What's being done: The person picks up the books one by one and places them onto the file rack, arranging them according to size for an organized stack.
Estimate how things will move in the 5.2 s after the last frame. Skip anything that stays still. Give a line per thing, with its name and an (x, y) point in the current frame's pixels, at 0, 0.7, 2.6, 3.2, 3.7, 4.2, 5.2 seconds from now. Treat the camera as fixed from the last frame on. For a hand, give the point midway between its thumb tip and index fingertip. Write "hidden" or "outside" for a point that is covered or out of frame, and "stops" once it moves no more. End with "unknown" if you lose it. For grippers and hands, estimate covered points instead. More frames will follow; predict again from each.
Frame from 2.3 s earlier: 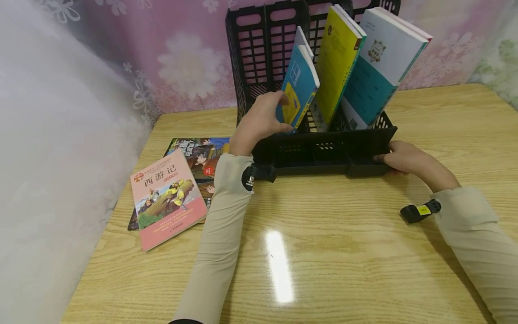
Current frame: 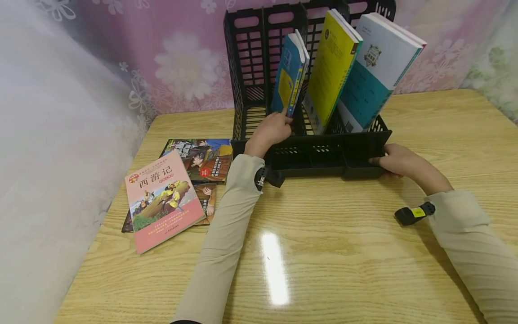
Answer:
pink Journey to the West book: (164, 201) (164, 201) (160, 193) (167, 170) (180, 146) (180, 125) (212, 87)
left hand: (296, 123) (268, 93) (145, 166) (163, 136) (170, 108) (165, 90) (193, 50)

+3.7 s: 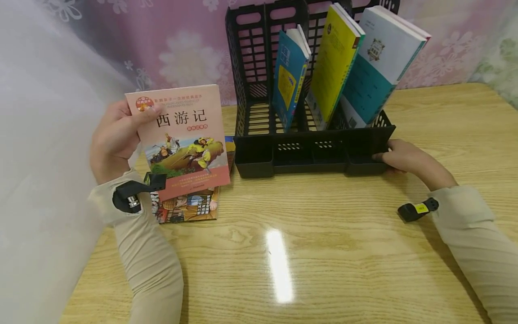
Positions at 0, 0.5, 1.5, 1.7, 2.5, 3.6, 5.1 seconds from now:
pink Journey to the West book: (182, 141) (182, 121) (212, 83) (227, 62) (268, 48) (298, 70) (290, 73)
left hand: (173, 104) (167, 87) (194, 47) (214, 24) (265, 19) (303, 51) (301, 88)

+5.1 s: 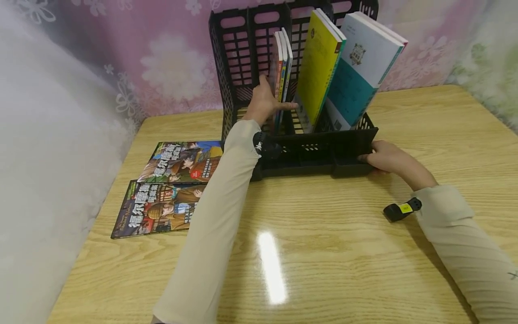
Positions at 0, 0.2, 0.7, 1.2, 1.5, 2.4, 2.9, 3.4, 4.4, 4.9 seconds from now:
dark detective comic with red badge: (182, 162) (182, 162) (182, 162) (182, 162) (182, 162) (182, 162) (185, 162) (187, 160) (199, 130) (195, 126)
left hand: (287, 91) (288, 92) (289, 87) (286, 75) (273, 75) (181, 145) (179, 164) (174, 160) (201, 120) (193, 118)

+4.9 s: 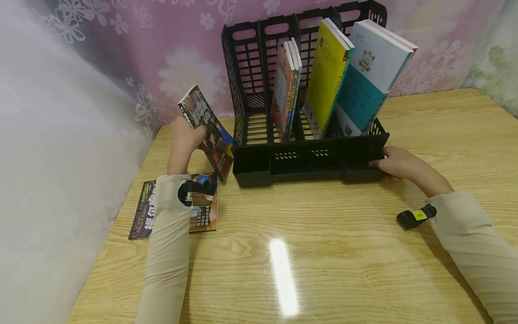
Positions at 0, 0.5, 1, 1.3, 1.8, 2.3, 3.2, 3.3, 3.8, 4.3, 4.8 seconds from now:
dark detective comic with red badge: (207, 133) (205, 128) (203, 114) (202, 103) (212, 74) (227, 57) (259, 82) stops
left hand: (205, 125) (203, 123) (203, 113) (203, 104) (214, 86) (229, 63) (263, 85) (264, 84) (267, 91) (264, 90) (266, 97)

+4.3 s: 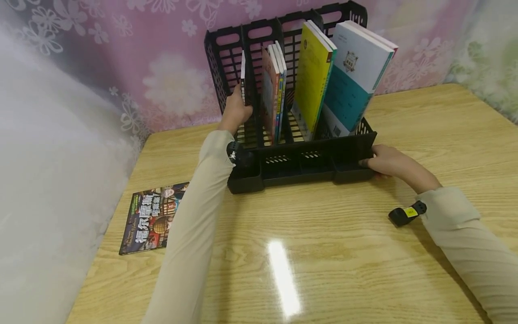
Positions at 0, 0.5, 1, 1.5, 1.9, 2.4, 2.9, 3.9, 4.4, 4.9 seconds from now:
dark detective comic with blue badge: (159, 217) (159, 217) (159, 217) (159, 217) (159, 217) (168, 212) (176, 209) (180, 209) (181, 203) (179, 192)
left hand: (251, 94) (254, 101) (249, 111) (233, 121) (173, 154) unknown

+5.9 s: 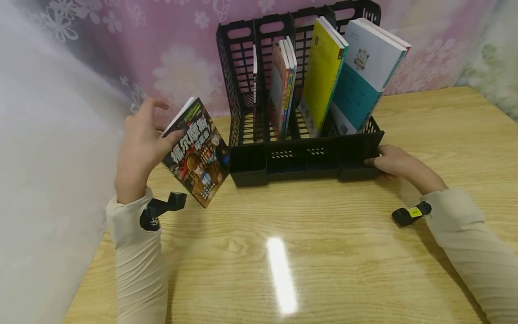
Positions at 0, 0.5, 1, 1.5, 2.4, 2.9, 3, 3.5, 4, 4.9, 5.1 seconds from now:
dark detective comic with blue badge: (196, 153) (204, 137) (210, 129) (187, 86) (219, 87) (248, 92) (249, 97) (253, 97) (253, 87) (252, 83) (254, 81)
left hand: (183, 119) (200, 112) (219, 137) (199, 100) (235, 105) (259, 120) (260, 121) (260, 127) (259, 115) (262, 112) (263, 112)

